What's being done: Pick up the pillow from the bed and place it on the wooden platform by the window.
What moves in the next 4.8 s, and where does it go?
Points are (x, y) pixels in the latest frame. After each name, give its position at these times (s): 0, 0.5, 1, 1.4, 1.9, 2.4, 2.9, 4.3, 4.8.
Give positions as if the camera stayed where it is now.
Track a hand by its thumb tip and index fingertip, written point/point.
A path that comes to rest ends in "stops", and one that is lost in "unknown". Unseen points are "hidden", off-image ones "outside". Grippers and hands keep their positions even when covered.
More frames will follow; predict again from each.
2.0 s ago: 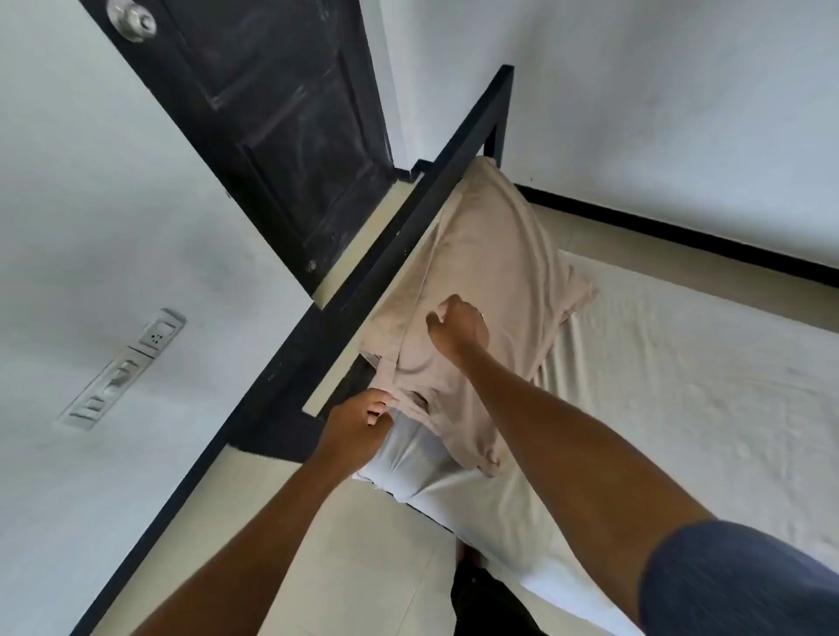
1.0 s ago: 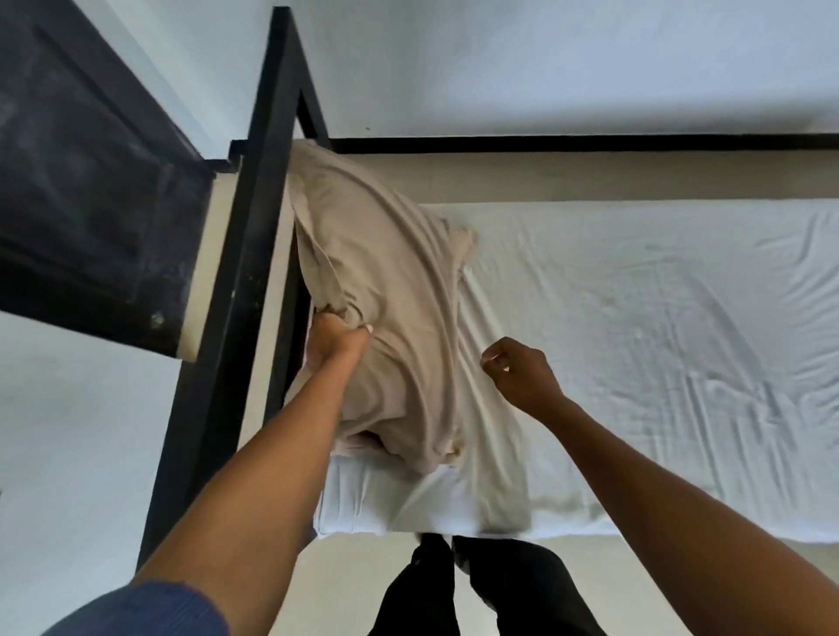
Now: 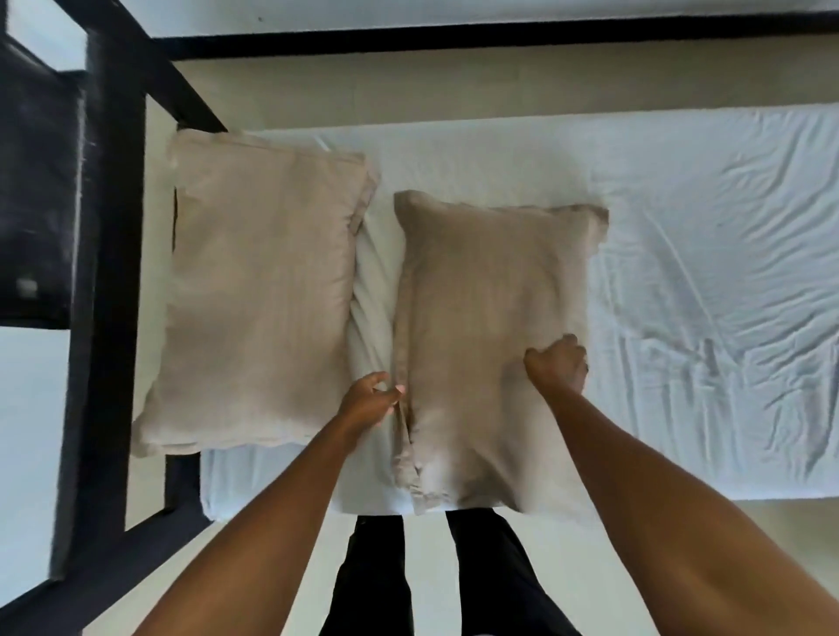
beige pillow: (493, 351) (484, 324) (484, 324) (484, 324) (428, 247) hidden hidden hidden hidden
beige pillow: (256, 295) (256, 295) (332, 331) (507, 359) (508, 354) (644, 429) outside outside hidden
left hand: (409, 390)/(392, 380) (232, 375)/(228, 353) (232, 288)/(248, 308) (451, 344)/(441, 349) (457, 326)/(456, 338) (614, 325)/(604, 342) outside outside unknown
right hand: (529, 358)/(558, 350) (280, 318)/(327, 317) (366, 316)/(382, 312) (590, 376)/(591, 378) (572, 327)/(566, 343) (781, 427)/(759, 426) outside unknown

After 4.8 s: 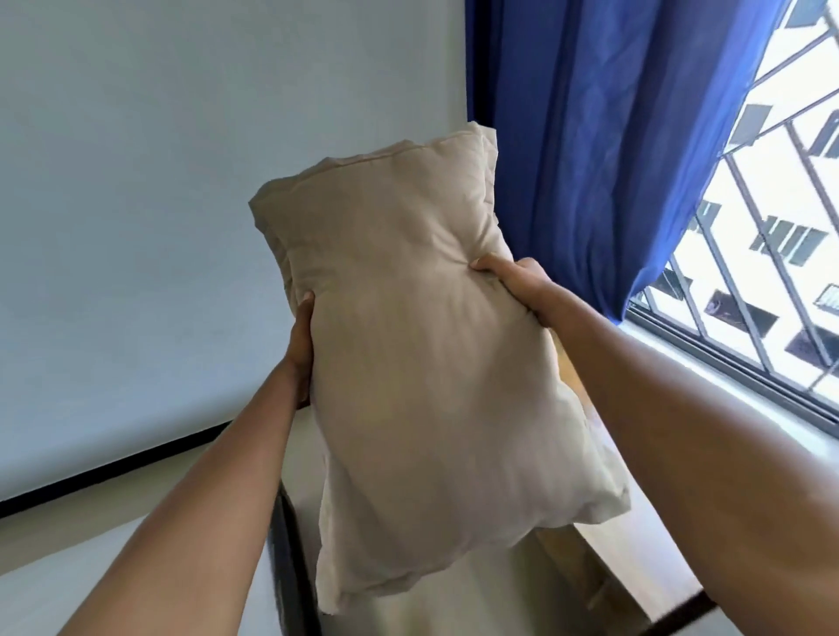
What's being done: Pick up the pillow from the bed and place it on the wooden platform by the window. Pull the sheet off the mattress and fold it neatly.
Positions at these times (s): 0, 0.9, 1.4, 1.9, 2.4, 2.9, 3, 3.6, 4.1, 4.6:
beige pillow: hidden (443, 323) (490, 340) (490, 340) (490, 340) hidden hidden hidden hidden hidden
beige pillow: (426, 361) (470, 277) (467, 273) (482, 267) (482, 267) hidden hidden hidden hidden hidden
light grey bed sheet: (59, 590) (59, 590) (59, 590) (59, 590) (59, 590) (59, 590) (59, 590) outside outside outside
left hand: (314, 296)/(344, 307) (442, 243)/(437, 275) (417, 253)/(413, 275) (333, 360)/(323, 377) outside outside outside outside outside outside
right hand: (472, 259)/(488, 280) (488, 240)/(511, 240) (469, 237)/(488, 237) (370, 358)/(380, 347) (261, 578)/(268, 551) outside outside outside outside outside

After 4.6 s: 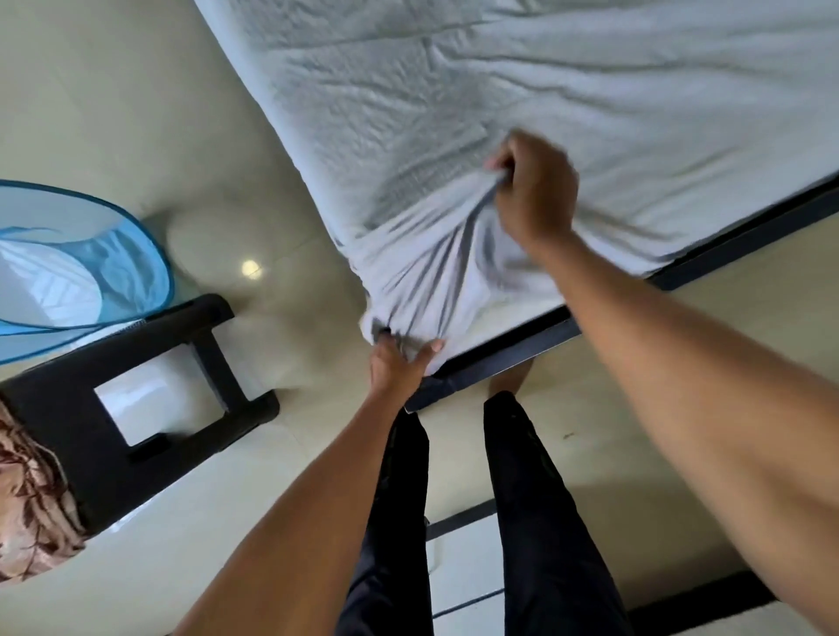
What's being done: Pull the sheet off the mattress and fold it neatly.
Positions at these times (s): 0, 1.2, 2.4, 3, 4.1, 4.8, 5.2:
light grey bed sheet: (485, 85) outside outside outside outside stops
left hand: (444, 346)/(398, 338) outside outside/(820, 15) outside outside unknown
right hand: (510, 183)/(495, 173) outside outside outside outside unknown

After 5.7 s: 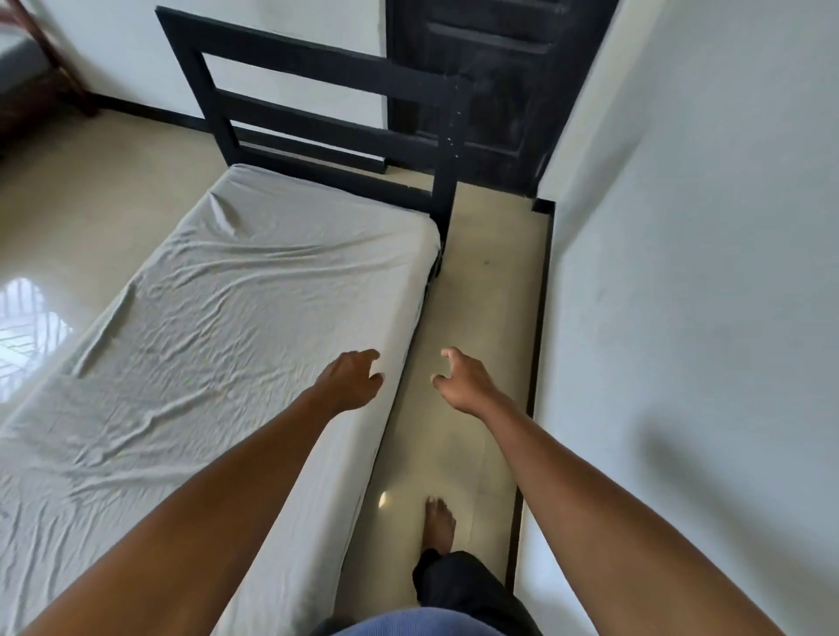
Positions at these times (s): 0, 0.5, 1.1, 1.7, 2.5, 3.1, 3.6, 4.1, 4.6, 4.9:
light grey bed sheet: (210, 387) (210, 387) (210, 387) (302, 255) (294, 255) (234, 307) (194, 284) (194, 284) (211, 260) (212, 249)
left hand: (382, 373)/(373, 353) (383, 242)/(373, 237) (386, 231)/(377, 228) (396, 250)/(386, 253) (378, 270)/(372, 268) (310, 259)/(311, 266) (253, 211)/(244, 209) (262, 229)/(248, 225) (258, 235)/(251, 229) (253, 228)/(249, 226)
right hand: (436, 378)/(446, 352) (442, 234)/(447, 224) (419, 217)/(424, 215) (431, 221)/(430, 223) (391, 232)/(415, 223) (299, 236)/(302, 240) (273, 201)/(268, 199) (238, 180)/(235, 171) (236, 188)/(239, 188) (223, 173)/(229, 165)

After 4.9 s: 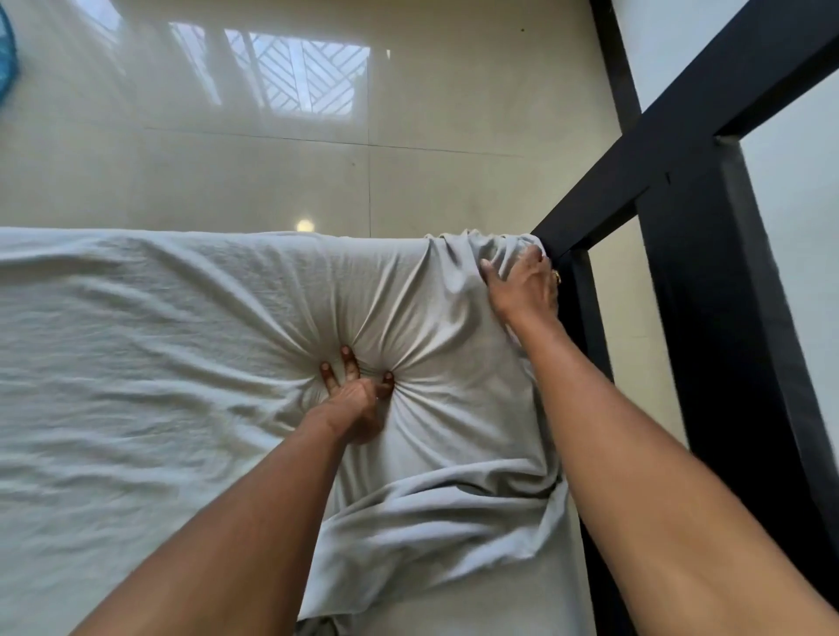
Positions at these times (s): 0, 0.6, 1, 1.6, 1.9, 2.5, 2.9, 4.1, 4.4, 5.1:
light grey bed sheet: (184, 413) (177, 441) (58, 538) outside outside outside outside outside outside outside
left hand: (378, 398)/(394, 370) (373, 420)/(388, 375) (329, 514)/(357, 444) outside/(182, 632) outside outside outside outside outside outside
right hand: (488, 261)/(524, 256) (442, 438)/(455, 450) (418, 333)/(466, 314) (212, 632)/(226, 584) (282, 522)/(345, 458) (92, 611)/(115, 609) outside outside outside outside

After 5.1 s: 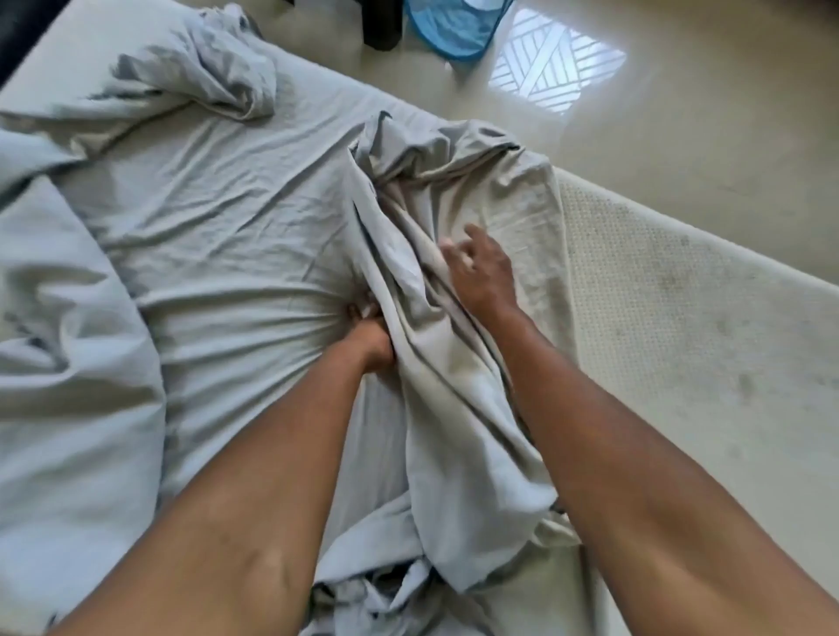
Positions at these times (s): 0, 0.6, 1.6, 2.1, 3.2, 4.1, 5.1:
light grey bed sheet: (302, 302) (293, 405) (290, 416) (128, 420) (195, 446) (243, 467) (116, 610)
left hand: (401, 344)/(400, 309) (332, 558)/(339, 544) (30, 571)/(44, 585) outside outside/(133, 593) outside outside
right hand: (442, 244)/(459, 242) (480, 482)/(491, 476) (238, 609)/(234, 549) (45, 461)/(100, 472) (161, 528)/(173, 549) (494, 519)/(494, 500) (419, 516)/(420, 489)

